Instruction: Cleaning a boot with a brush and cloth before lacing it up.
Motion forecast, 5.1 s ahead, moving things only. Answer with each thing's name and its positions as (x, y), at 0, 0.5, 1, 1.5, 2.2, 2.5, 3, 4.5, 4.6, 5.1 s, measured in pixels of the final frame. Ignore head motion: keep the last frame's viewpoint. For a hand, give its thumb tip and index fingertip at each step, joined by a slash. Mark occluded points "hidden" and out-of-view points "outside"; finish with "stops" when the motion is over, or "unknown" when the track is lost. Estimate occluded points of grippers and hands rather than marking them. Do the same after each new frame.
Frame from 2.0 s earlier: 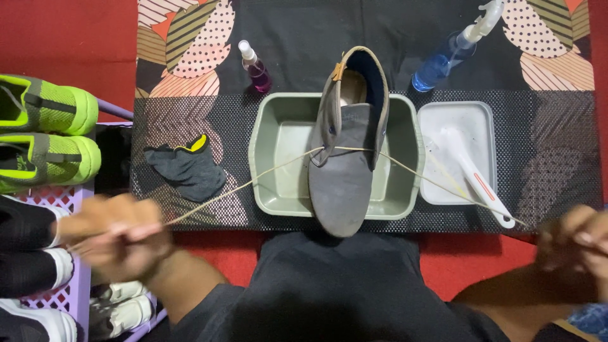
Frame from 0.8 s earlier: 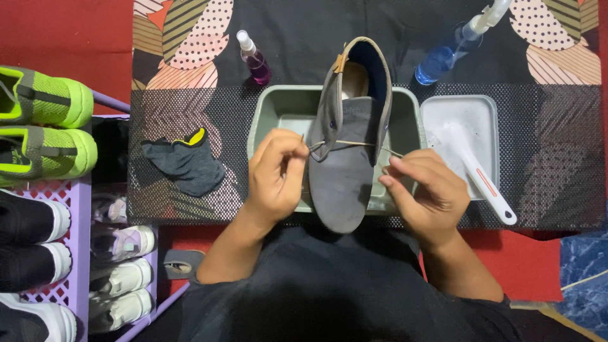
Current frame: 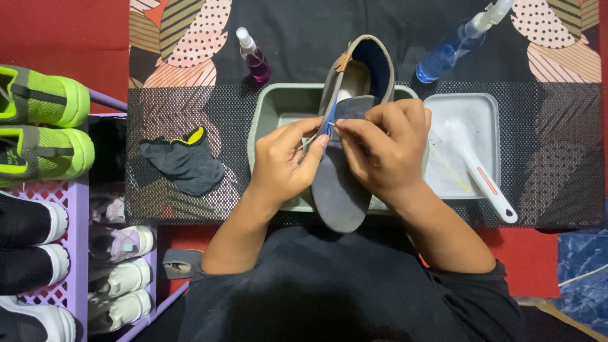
grey suede boot: (346, 141) (348, 135) (358, 120) (355, 136) (355, 134) (355, 134) (348, 135) stops
beige shoelace: (333, 133) (347, 141) (369, 143) (366, 143) (366, 150) (361, 137) (350, 139) stops
left hand: (324, 138)/(325, 124) (326, 149)/(338, 144) (360, 132)/(369, 124) (360, 129)/(356, 124) (368, 127)/(362, 119) (354, 135)/(353, 123) (333, 124)/(338, 114) (310, 149)/(309, 114) (320, 143)/(320, 118) (300, 117)/(301, 120)
right hand: (345, 119)/(342, 125) (369, 131)/(369, 128) (387, 130)/(417, 126) (393, 129)/(425, 124) (391, 128)/(404, 121) (385, 124)/(388, 116) (386, 124)/(388, 120) (399, 137)/(399, 121) (393, 133)/(393, 124) (417, 126)/(416, 131)

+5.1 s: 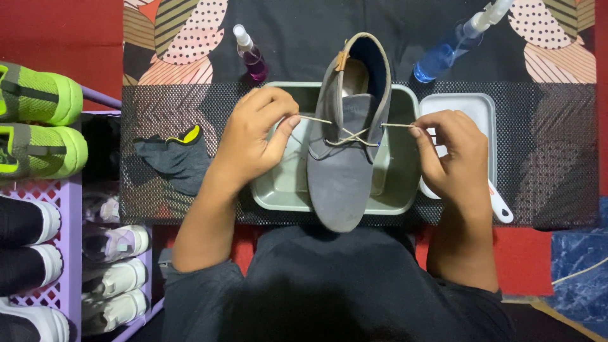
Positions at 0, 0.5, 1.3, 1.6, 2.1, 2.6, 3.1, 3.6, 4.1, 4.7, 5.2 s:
beige shoelace: (351, 137) (351, 139) (351, 138) (352, 139) (348, 142) (335, 142) (333, 143) stops
left hand: (298, 116)/(299, 119) (275, 169)/(272, 175) (234, 248)/(235, 226) (304, 181)/(303, 177) (333, 162)/(324, 140) (317, 151)/(310, 134) (313, 163)/(311, 167) (311, 146)/(319, 139) (315, 147)/(321, 141) (319, 142)/(321, 139) (318, 140)/(320, 138)
right hand: (415, 126)/(414, 131) (409, 176)/(413, 166) (450, 185)/(461, 176) (423, 165)/(424, 164) (361, 155)/(357, 161) (341, 143)/(344, 153) (343, 143)/(345, 150) (345, 139)/(345, 148) (344, 135)/(344, 146) (343, 137)/(345, 148) (345, 142)/(346, 145)

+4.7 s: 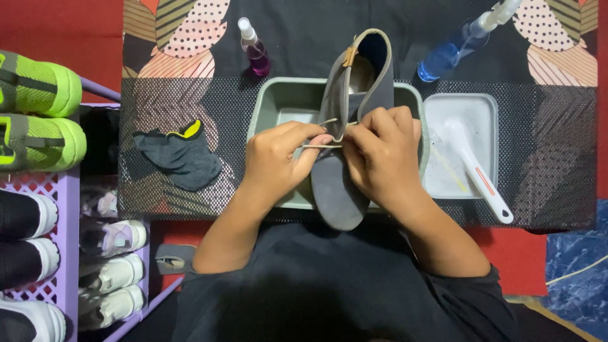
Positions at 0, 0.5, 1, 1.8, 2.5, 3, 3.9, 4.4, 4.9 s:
beige shoelace: (333, 141) (334, 140) (333, 140) (332, 140) (332, 140) (332, 141) (341, 137) (343, 136) (346, 135)
left hand: (324, 138)/(326, 135) (323, 136)/(325, 134) (322, 137)/(325, 137) (323, 142)/(328, 141) (324, 142)/(328, 139) (322, 140)/(323, 139) (165, 127)/(163, 124) (280, 158)/(288, 146) (277, 137)/(276, 147)
right hand: (348, 134)/(351, 144) (350, 139)/(352, 142) (350, 138)/(351, 144) (348, 138)/(350, 144) (351, 133)/(351, 144) (349, 135)/(349, 146) (350, 160)/(383, 151) (353, 163)/(384, 154) (369, 153)/(390, 152)

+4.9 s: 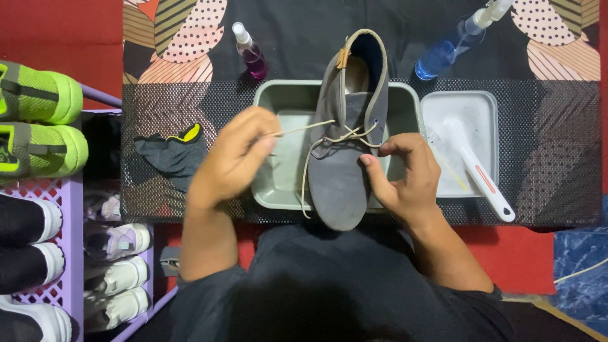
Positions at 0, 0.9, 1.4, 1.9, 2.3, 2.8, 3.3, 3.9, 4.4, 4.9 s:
beige shoelace: (340, 137) (354, 138) (363, 136) (364, 135) (365, 133) (368, 134) (367, 130) stops
left hand: (270, 140)/(270, 149) (351, 165)/(367, 160) (361, 151)/(362, 148) (360, 147)/(359, 146) (364, 147)/(364, 143) (366, 148)/(365, 146) (364, 142)/(368, 142) (363, 138)/(363, 145) stops
right hand: (364, 154)/(385, 153) (381, 153)/(405, 163) (385, 149)/(417, 156) (379, 151)/(413, 156) (370, 156)/(401, 156) (372, 155)/(401, 174) (381, 149)/(387, 141) stops

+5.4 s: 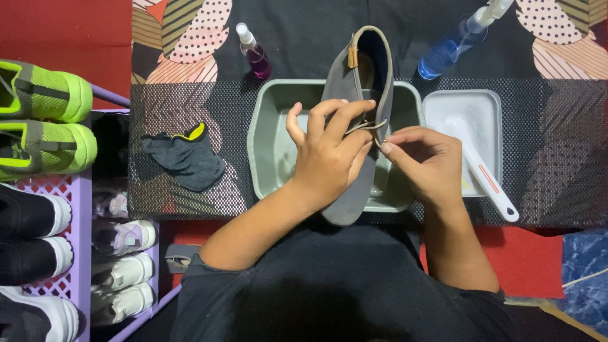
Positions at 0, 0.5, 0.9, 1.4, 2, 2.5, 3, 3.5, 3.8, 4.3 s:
beige shoelace: (371, 127) (365, 129) (361, 135) (362, 131) (355, 131) (354, 132) (360, 130) (360, 130) (354, 128) (346, 127)
left hand: (368, 136)/(362, 143) (367, 153)/(357, 140) (359, 168)/(323, 119) (328, 157)/(318, 144) (286, 127)/(287, 132) (291, 140)/(290, 143) (356, 120)/(367, 95) (341, 106)/(343, 104) (326, 109)/(343, 105) (317, 111)/(350, 102)
right hand: (383, 146)/(389, 139) (384, 144)/(392, 141) (444, 146)/(451, 147) (446, 165)/(462, 157) (395, 142)/(393, 144) (416, 150)/(417, 155) (386, 145)/(396, 150) (402, 136)/(413, 140) (436, 176)/(438, 177) (484, 220)/(451, 169)

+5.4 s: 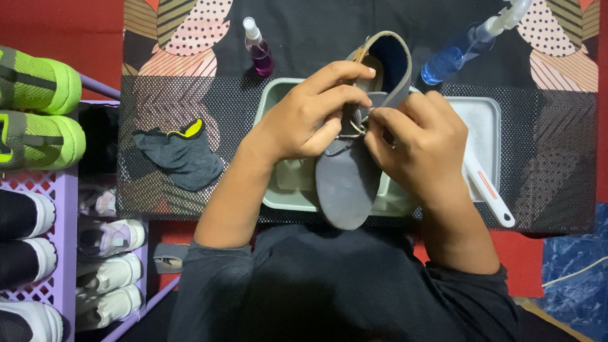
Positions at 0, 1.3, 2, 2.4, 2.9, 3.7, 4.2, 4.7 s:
left hand: (333, 113)/(365, 104) (329, 107)/(347, 114) (342, 112)/(360, 104) (345, 114)/(362, 99) (346, 120)/(345, 112) (348, 118)/(347, 116) (242, 81)/(241, 77) (326, 144)/(326, 135)
right hand: (375, 110)/(376, 115) (357, 118)/(362, 113) (364, 110)/(375, 122) (366, 108)/(377, 120) (360, 109)/(372, 120) (359, 112)/(367, 119) (358, 154)/(386, 94) (365, 160)/(415, 97)

